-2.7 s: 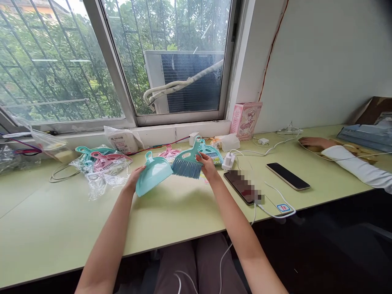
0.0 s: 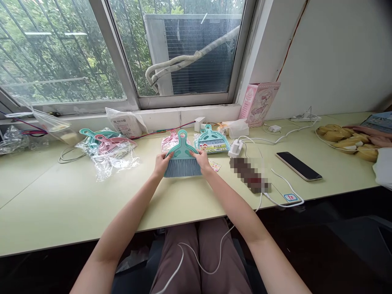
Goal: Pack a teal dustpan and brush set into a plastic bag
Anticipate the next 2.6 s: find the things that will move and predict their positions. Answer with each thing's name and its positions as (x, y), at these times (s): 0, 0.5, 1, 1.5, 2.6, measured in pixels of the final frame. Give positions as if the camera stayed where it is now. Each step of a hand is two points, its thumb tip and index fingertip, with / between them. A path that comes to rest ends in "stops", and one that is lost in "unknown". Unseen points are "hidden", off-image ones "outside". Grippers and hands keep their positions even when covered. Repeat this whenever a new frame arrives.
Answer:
teal dustpan: (183, 158) (183, 157) (182, 160) (171, 147) (174, 150)
teal hand brush: (183, 156) (183, 155) (183, 157) (169, 145) (171, 150)
colorful label card: (214, 148) (214, 148) (214, 148) (203, 157) (182, 165)
left hand: (175, 152)/(174, 159) (174, 151)/(168, 160) (175, 152)/(176, 153) (166, 148)/(163, 147) (172, 156)/(167, 149)
right hand: (188, 150)/(188, 153) (191, 150)/(189, 151) (189, 150)/(188, 150) (203, 162)/(207, 158) (183, 161)/(186, 160)

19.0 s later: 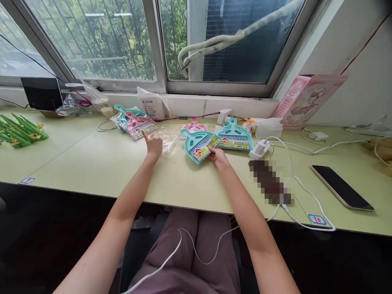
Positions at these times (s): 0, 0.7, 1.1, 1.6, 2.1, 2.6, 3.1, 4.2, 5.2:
teal dustpan: (199, 145) (195, 150) (193, 153) (190, 151) (193, 144) (188, 144) (200, 134) (198, 140) (206, 134)
teal hand brush: (198, 144) (194, 149) (191, 151) (188, 150) (192, 142) (186, 141) (199, 131) (197, 136) (205, 131)
colorful label card: (205, 149) (203, 152) (200, 154) (196, 155) (198, 151) (195, 150) (206, 143) (202, 149) (210, 143)
clear plastic bag: (165, 141) (163, 138) (162, 139) (175, 138) (190, 134) (182, 128) (193, 128) (194, 133) (201, 130)
left hand: (161, 145)/(165, 147) (169, 145)/(170, 143) (165, 145)/(167, 145) (172, 138)/(172, 138) (186, 141)/(185, 139) (151, 131)/(170, 128) (182, 138)/(200, 144) (197, 150)/(188, 132) (197, 163)/(204, 146)
right hand: (208, 148)/(209, 147) (205, 151)/(205, 148) (202, 152)/(202, 150) (199, 151)/(198, 150) (200, 148)/(201, 148) (196, 147)/(197, 147) (208, 142)/(208, 141) (214, 143)/(212, 142) (221, 139)/(220, 139)

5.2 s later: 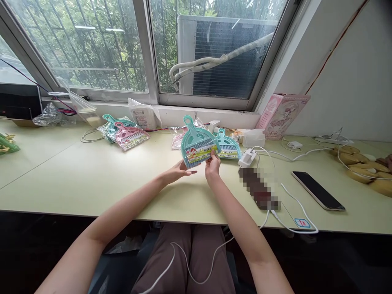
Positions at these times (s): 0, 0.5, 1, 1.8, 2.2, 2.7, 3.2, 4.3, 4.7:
teal dustpan: (197, 145) (160, 175) (183, 151) (193, 147) (193, 148) (193, 148) (193, 149) (178, 143) (181, 148)
teal hand brush: (196, 141) (157, 173) (181, 148) (192, 145) (191, 145) (192, 145) (192, 146) (177, 140) (180, 146)
colorful label card: (201, 153) (171, 177) (188, 159) (198, 155) (196, 156) (196, 156) (197, 156) (181, 148) (182, 154)
clear plastic bag: (192, 140) (160, 175) (184, 151) (194, 148) (193, 149) (194, 149) (194, 149) (178, 146) (181, 151)
right hand: (212, 149)/(210, 148) (177, 161)/(177, 165) (198, 152)/(198, 152) (207, 149)/(208, 147) (207, 150)/(208, 149) (208, 150)/(207, 149) (208, 149)/(207, 149) (206, 153)/(207, 142) (200, 153)/(202, 152)

